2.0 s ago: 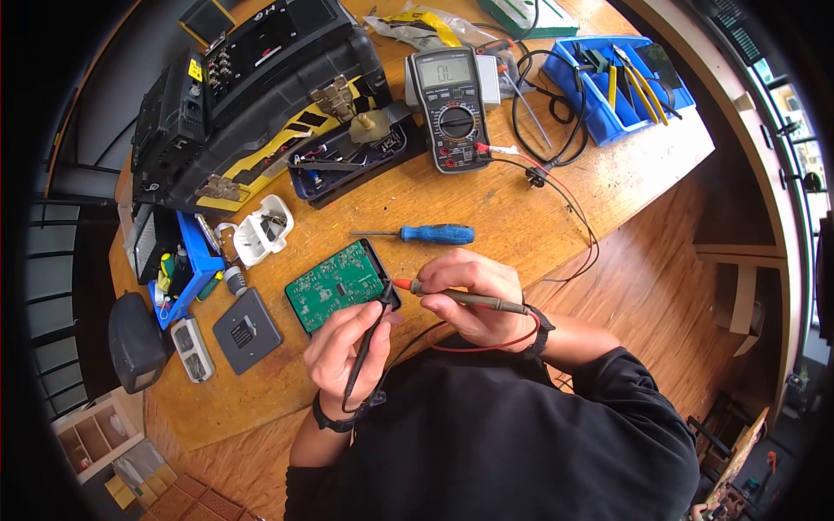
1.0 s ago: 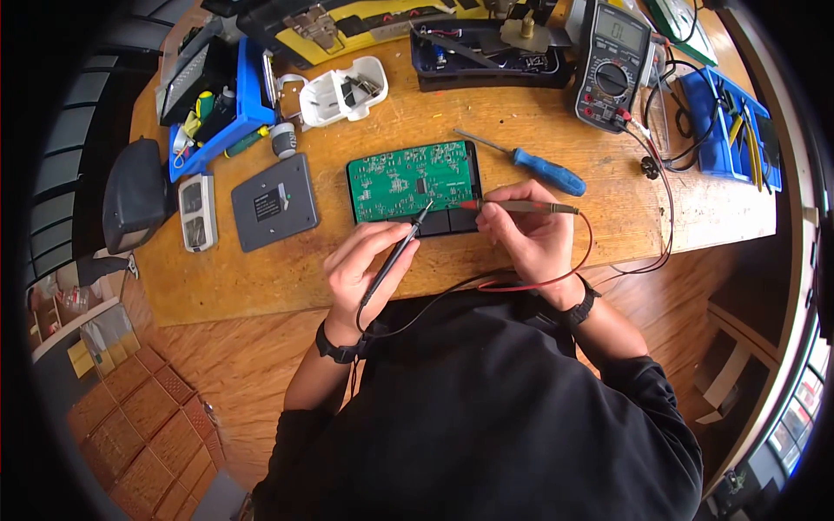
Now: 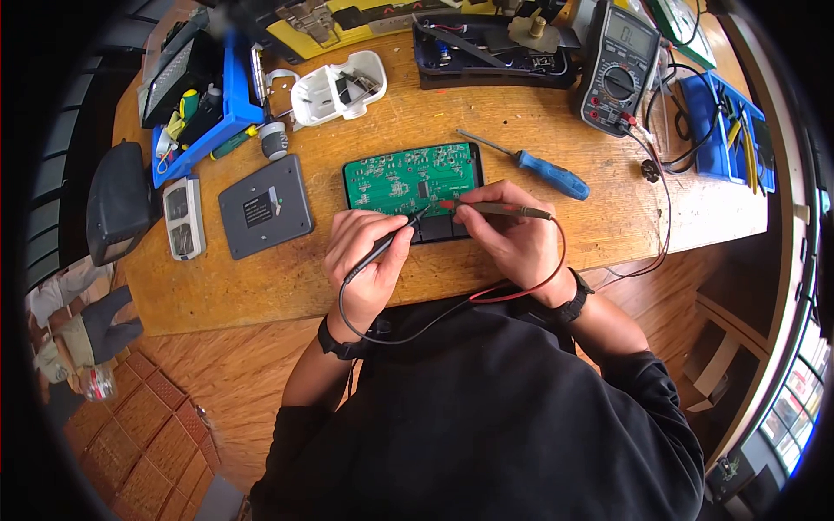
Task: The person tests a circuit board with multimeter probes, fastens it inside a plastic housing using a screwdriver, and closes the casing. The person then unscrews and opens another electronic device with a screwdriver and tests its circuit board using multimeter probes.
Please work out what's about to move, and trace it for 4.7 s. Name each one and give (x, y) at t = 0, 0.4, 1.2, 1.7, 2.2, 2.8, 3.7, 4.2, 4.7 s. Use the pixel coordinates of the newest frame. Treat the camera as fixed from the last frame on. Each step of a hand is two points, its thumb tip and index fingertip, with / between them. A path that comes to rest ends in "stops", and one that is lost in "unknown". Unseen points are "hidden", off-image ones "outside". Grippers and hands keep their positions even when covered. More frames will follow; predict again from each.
black multimeter probe: (384, 244) (379, 248) (370, 246) (379, 273) (378, 243) (384, 244) (384, 244) (420, 250) (419, 248)
red-tipped grey multimeter probe: (493, 208) (490, 217) (492, 215) (511, 233) (504, 208) (507, 215) (507, 226) (522, 231) (528, 231)
left hand: (409, 227)/(399, 222) (405, 228)/(399, 222) (398, 223)/(390, 220) (406, 251)/(397, 246) (414, 225)/(404, 220) (409, 229)/(405, 225) (405, 230)/(401, 218) (439, 245)/(429, 221) (437, 239)/(432, 218)
right hand: (459, 212)/(462, 201) (461, 217)/(465, 205) (458, 215)/(462, 207) (478, 229)/(482, 222) (472, 208)/(476, 202) (474, 212)/(479, 206) (478, 221)/(481, 213) (488, 230)/(495, 216) (493, 231)/(502, 216)

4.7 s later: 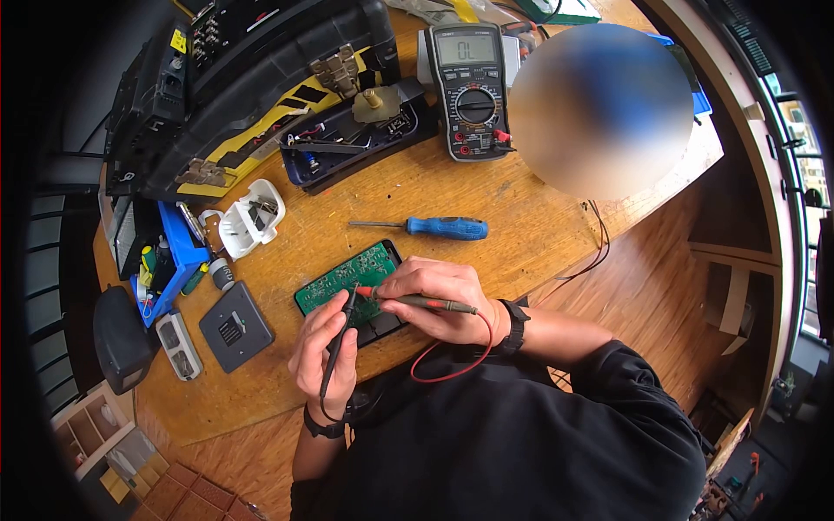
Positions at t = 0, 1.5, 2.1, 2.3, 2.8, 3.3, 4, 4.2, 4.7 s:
black multimeter probe: (338, 341) (336, 346) (345, 356) (346, 356) (347, 355) (349, 355) (369, 336) (371, 340) (361, 338)
red-tipped grey multimeter probe: (417, 300) (557, 161) (533, 154) (532, 159) (527, 155) (574, 193) (484, 297) (482, 300) (539, 265)
left hand: (351, 328)/(338, 314) (350, 333)/(342, 316) (359, 338)/(352, 325) (361, 339)/(354, 325) unknown
right hand: (387, 310)/(385, 297) (543, 153)/(538, 126) (537, 148)/(525, 134) (540, 150)/(525, 139) (530, 152)/(518, 138) (541, 158)/(553, 112) (444, 297)/(459, 287) (439, 302)/(457, 289) (507, 218)/(510, 203)

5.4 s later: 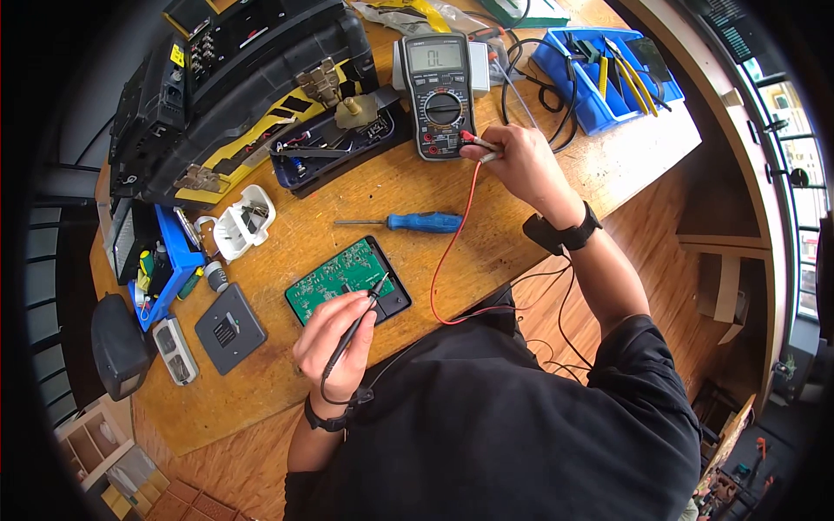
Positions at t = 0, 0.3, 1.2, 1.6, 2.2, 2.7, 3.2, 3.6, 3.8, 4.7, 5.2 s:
black multimeter probe: (353, 327) (353, 327) hidden hidden (461, 148) (463, 147) (442, 260) (455, 292) (452, 287) (437, 297) (431, 283)
red-tipped grey multimeter probe: (494, 156) (489, 158) (460, 161) (465, 164) (466, 157) (495, 172) (596, 189) (599, 189) (568, 183) (483, 162) (479, 154)
red test lead plug: (469, 137) (466, 135) hidden hidden hidden (490, 131) (560, 158) (572, 161) (516, 144) (464, 134) (462, 135)
left hand: (370, 312)/(361, 299) (371, 311)/(362, 299) (404, 191)/(418, 170) (435, 141)/(450, 121) (448, 151)/(452, 120) (449, 156)/(453, 117) (471, 216)/(469, 202) (485, 254)/(486, 233) (476, 251)/(477, 237) (455, 260)/(452, 248) (442, 237)/(441, 226)
right hand: (472, 158)/(483, 157) (468, 142)/(476, 131) (466, 144)/(470, 137) (465, 145)/(470, 137) (468, 152)/(473, 135) (493, 140)/(499, 132) (567, 159)/(554, 144) (581, 161)/(564, 148) (529, 150)/(529, 138) (476, 144)/(467, 134) (477, 144)/(467, 132)

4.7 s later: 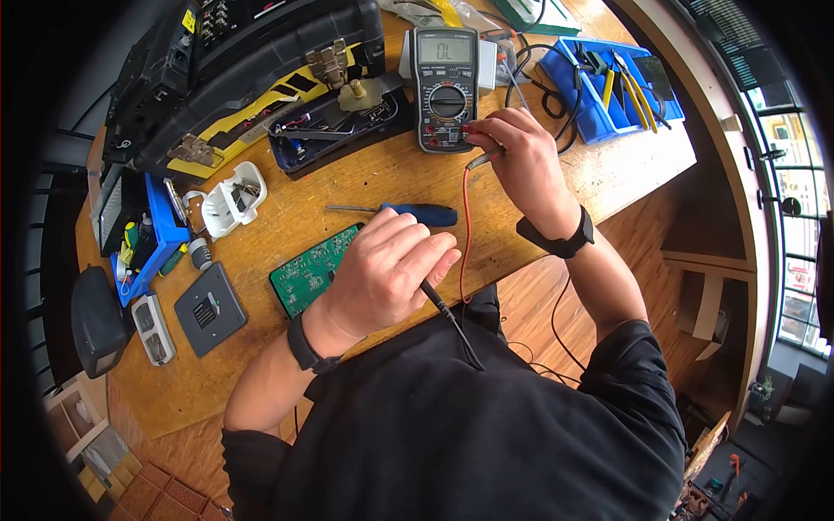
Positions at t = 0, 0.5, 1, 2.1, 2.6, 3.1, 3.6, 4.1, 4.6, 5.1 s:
black multimeter probe: (429, 289) (424, 275) (451, 116) (441, 124) (444, 125) (440, 135) (335, 278) (351, 301) (349, 285) (349, 289)
red-tipped grey multimeter probe: (483, 159) (480, 151) (495, 117) (493, 124) (487, 131) (524, 143) (482, 264) (453, 272) stops
left hand: (450, 253)/(448, 241) (438, 229)/(439, 217) (432, 139)/(435, 87) (433, 135)/(427, 87) (432, 136)/(426, 88) (441, 144)/(435, 89) (355, 250)/(344, 232) (375, 288)/(364, 268) (366, 282)/(360, 260) (365, 276)/(361, 254)
right hand: (479, 141)/(471, 130) (479, 141)/(470, 128) (468, 127)/(487, 118) (462, 132)/(471, 119) (459, 143)/(469, 111) (497, 131)/(503, 112) (453, 252)/(461, 233) (420, 267)/(428, 255) (416, 266)/(424, 252) (416, 264)/(422, 251)

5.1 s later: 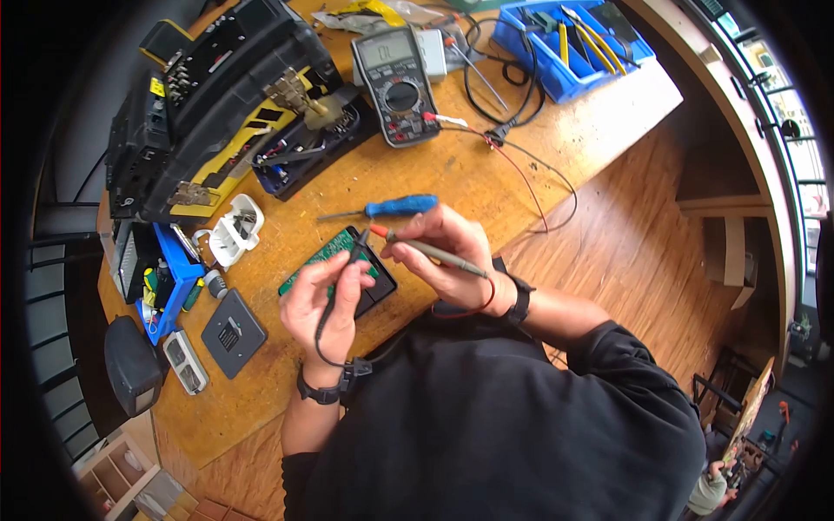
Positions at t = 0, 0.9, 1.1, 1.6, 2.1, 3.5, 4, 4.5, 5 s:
black multimeter probe: (339, 285) (107, 363) (134, 316) (328, 293) (352, 309) (336, 308) (317, 296) (309, 317) (305, 328)
red-tipped grey multimeter probe: (429, 251) (753, 105) (706, 127) (454, 248) (440, 267) (425, 274) (433, 278) (456, 88) (409, 86)
left hand: (351, 270)/(344, 252) (92, 320)/(99, 311) (129, 295)/(113, 276) (357, 325)/(332, 268) (358, 312)/(352, 276) (347, 302)/(344, 271) (330, 295)/(324, 263) (317, 316)/(316, 301) (308, 323)/(308, 309)
right hand: (395, 251)/(398, 237) (733, 67)/(717, 63) (678, 72)/(662, 60) (428, 249)/(412, 214) (413, 280)/(419, 256) (406, 277)/(402, 261) (415, 277)/(409, 263) (428, 104)/(427, 86) (392, 100)/(386, 88)

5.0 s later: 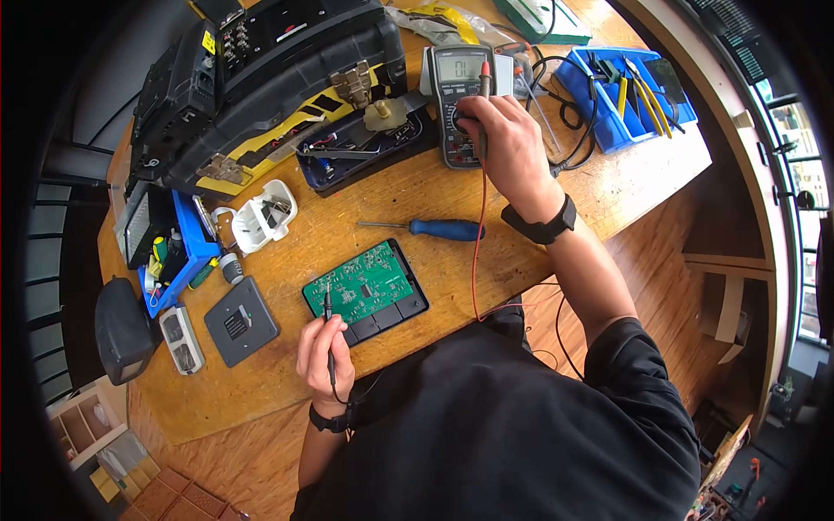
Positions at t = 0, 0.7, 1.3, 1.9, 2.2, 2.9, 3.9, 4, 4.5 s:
black multimeter probe: (330, 335) (344, 328) (371, 311) (347, 302) (348, 310) (347, 314) (424, 109) (431, 107) (448, 109)
red-tipped grey multimeter probe: (483, 112) (447, 254) (455, 292) (481, 180) (472, 113) (442, 222) (535, 99) (532, 98) (526, 104)
left hand: (334, 331)/(336, 316) (354, 330)/(337, 303) (381, 307)/(378, 279) (356, 294)/(355, 269) (351, 304)/(349, 281) (356, 311)/(347, 282) (453, 110)/(449, 92) (458, 107)/(455, 90) (466, 105)/(465, 91)
right hand: (463, 122)/(461, 109) (435, 272)/(424, 216) (439, 296)/(439, 282) (470, 204)/(461, 187) (479, 134)/(463, 117) (437, 243)/(423, 215) (512, 96)/(510, 88) (509, 97)/(508, 86) (502, 102)/(502, 86)

